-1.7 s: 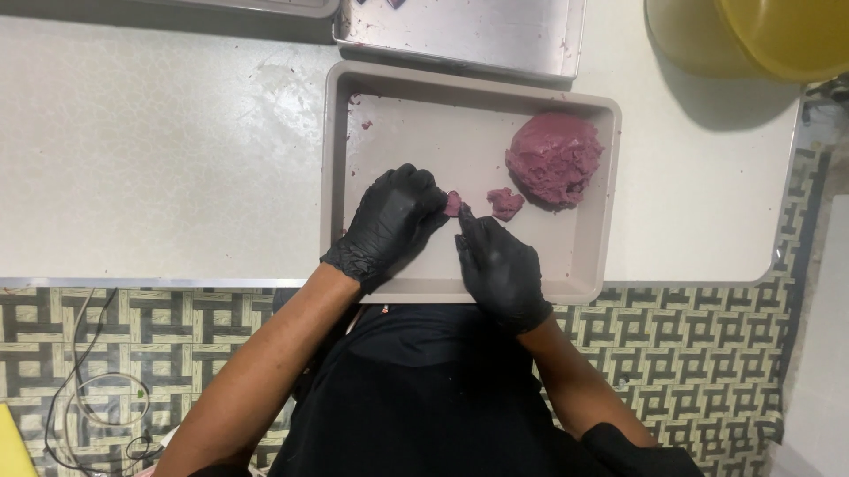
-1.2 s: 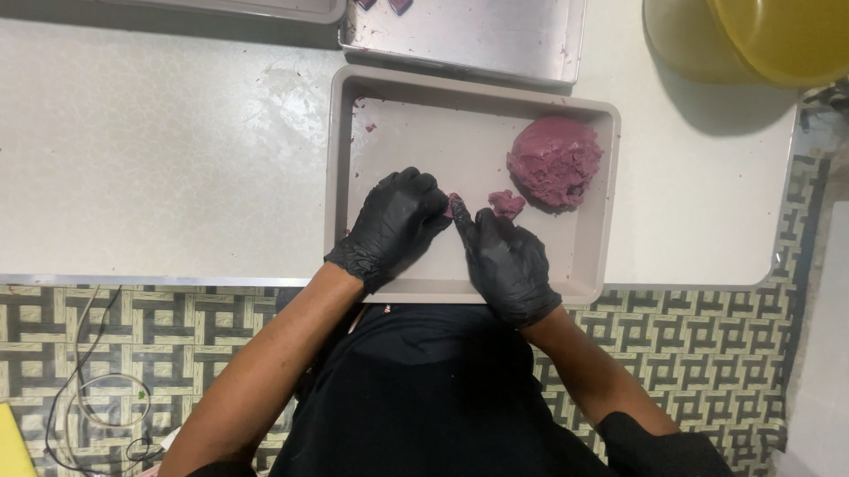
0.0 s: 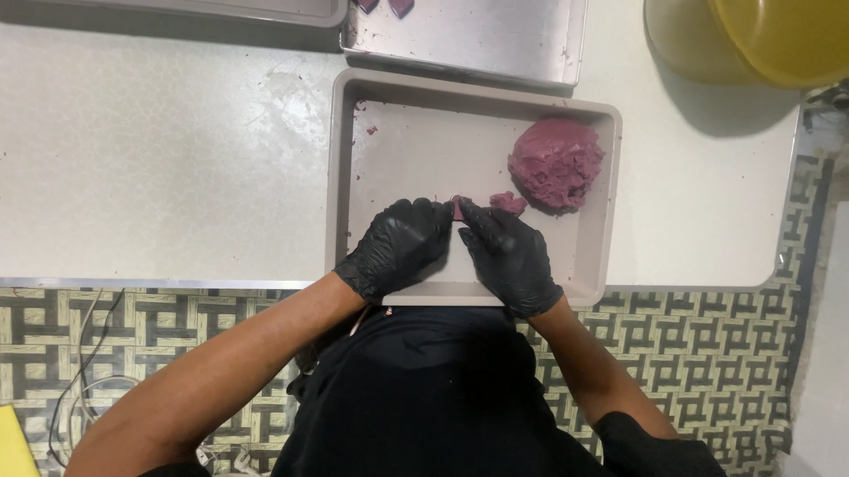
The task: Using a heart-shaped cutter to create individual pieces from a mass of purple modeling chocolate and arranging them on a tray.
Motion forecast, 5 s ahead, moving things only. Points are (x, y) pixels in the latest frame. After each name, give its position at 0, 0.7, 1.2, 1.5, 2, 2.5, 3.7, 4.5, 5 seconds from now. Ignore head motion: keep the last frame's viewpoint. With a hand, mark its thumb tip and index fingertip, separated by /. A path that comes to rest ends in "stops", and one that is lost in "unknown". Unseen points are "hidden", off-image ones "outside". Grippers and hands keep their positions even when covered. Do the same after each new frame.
small purple chocolate lump: (507, 203) (507, 203) (504, 201) (501, 202) (496, 210) (498, 182) stops
right hand: (462, 227)/(464, 205) (477, 229)/(472, 212) (491, 201)/(511, 209) (495, 195)/(509, 214) (485, 206)/(495, 201) (485, 203)/(494, 195) (453, 223)/(454, 212) (457, 232)/(460, 220) (464, 219)/(485, 211)

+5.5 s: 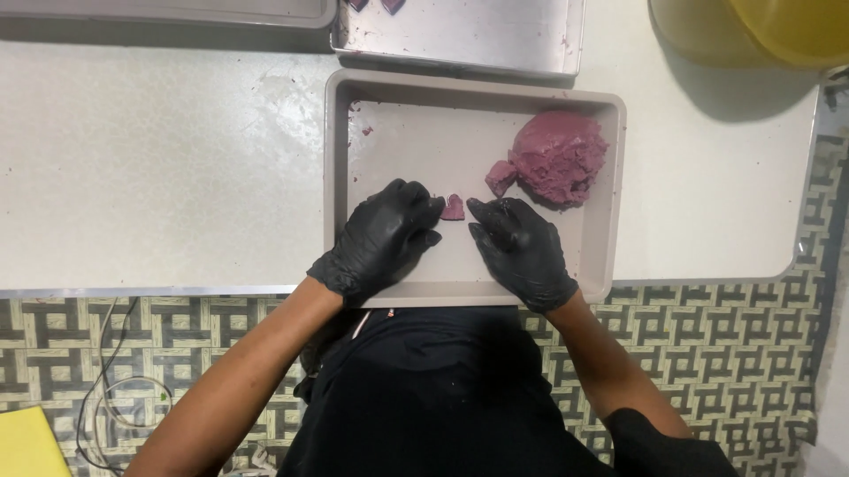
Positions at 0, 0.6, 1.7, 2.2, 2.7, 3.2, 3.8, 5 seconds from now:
left hand: (434, 242)/(434, 230) (423, 247)/(432, 211) (442, 222)/(439, 220) (438, 231)/(430, 203) (438, 231)/(430, 186) (439, 227)/(429, 186) (434, 228)/(426, 197) (440, 225)/(429, 198)
right hand: (466, 223)/(485, 209) (469, 223)/(476, 205) (489, 237)/(462, 212) (471, 231)/(443, 217) (448, 217)/(450, 201) (449, 219)/(454, 217) (505, 189)/(513, 170) (461, 219)/(453, 206)

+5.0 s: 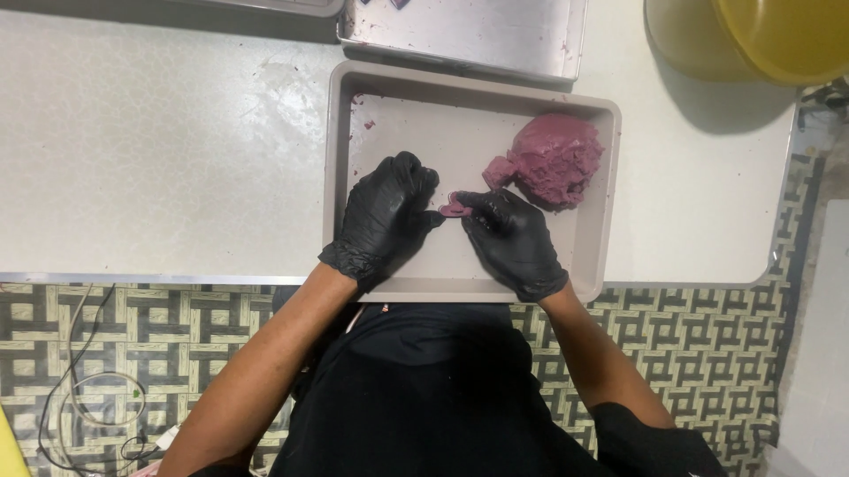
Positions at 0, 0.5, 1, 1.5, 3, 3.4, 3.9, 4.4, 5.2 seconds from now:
left hand: (441, 220)/(431, 192) (445, 226)/(447, 213) (443, 218)/(438, 216) (445, 235)/(443, 223) (441, 209)/(431, 219) (440, 214)/(439, 210) stops
right hand: (463, 214)/(455, 200) (466, 200)/(462, 188) (460, 210)/(464, 197) (470, 233)/(469, 225) (465, 180)/(456, 188) (446, 213)/(450, 182) (445, 194)/(444, 191) (452, 185)/(453, 189) (471, 227)/(465, 205)

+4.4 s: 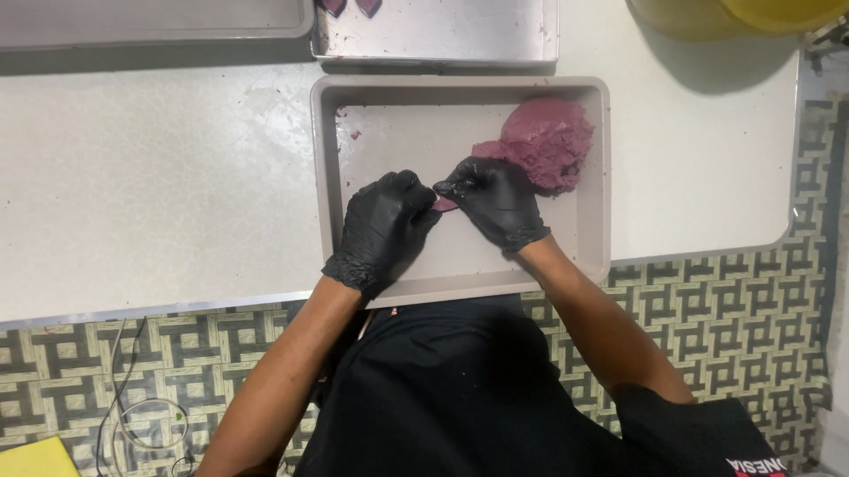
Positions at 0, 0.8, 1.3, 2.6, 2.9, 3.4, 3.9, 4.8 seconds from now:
right hand: (442, 184)/(443, 187) (467, 223)/(458, 202) (479, 219)/(444, 199) (477, 222)/(449, 197) (464, 216)/(463, 188) (457, 222)/(455, 193) (437, 203)/(428, 183) (446, 216)/(432, 201)

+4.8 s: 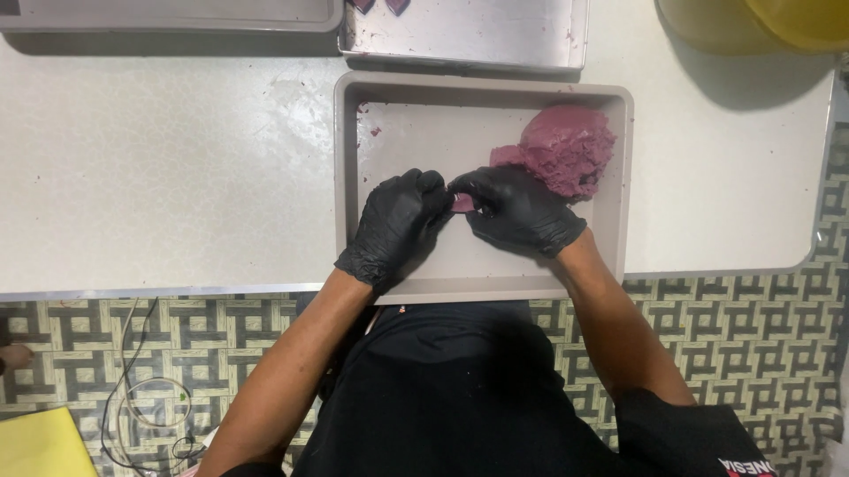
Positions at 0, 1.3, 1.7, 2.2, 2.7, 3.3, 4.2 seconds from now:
heart-shaped metal cutter: (462, 203) (463, 203) (463, 199) (441, 160) (442, 165) (443, 166) (429, 151)
left hand: (444, 208)/(441, 211) (449, 208)/(444, 211) (462, 212)/(453, 193) (435, 170)/(432, 185) (438, 173)/(427, 193) (438, 176)/(429, 189) (435, 166)/(426, 186)
right hand: (462, 217)/(449, 201) (465, 219)/(448, 193) (471, 217)/(459, 189) (470, 204)/(462, 164) (475, 212)/(460, 178) (477, 214)/(467, 162) (455, 215)/(450, 167)

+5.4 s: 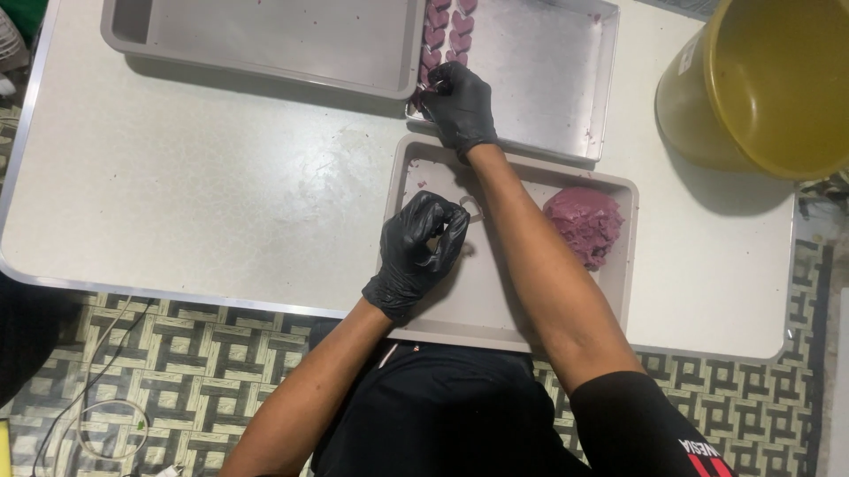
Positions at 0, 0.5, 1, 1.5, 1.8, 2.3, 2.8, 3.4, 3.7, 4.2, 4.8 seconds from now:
heart-shaped metal cutter: (468, 208) (472, 210) (483, 213) (485, 240) (483, 241) (479, 242) (479, 242) (480, 243) (480, 245) (484, 244) (485, 249)
small purple chocolate lump: (535, 224) (535, 224) (535, 224) (527, 232) (522, 237) (513, 246) (501, 239) (493, 240) (483, 239) (520, 239) (495, 258)
left hand: (474, 230)/(457, 223) (455, 215)/(453, 225) (466, 213)/(457, 238) (476, 241)/(480, 236) (477, 242)/(476, 237) (473, 257)/(472, 246) (472, 254)/(469, 249) (469, 255)/(469, 256) (468, 250)/(470, 255) (475, 256)/(470, 257) (478, 258)/(487, 238)
right hand: (424, 99)/(428, 84) (442, 84)/(435, 73) (535, 98)/(536, 75) (526, 211)/(522, 223) (512, 228)/(517, 230) (519, 249)/(511, 226) (495, 240)/(497, 219) (488, 230)/(485, 222) (486, 236)/(483, 232) (507, 239)/(504, 227) (490, 268)/(492, 244)

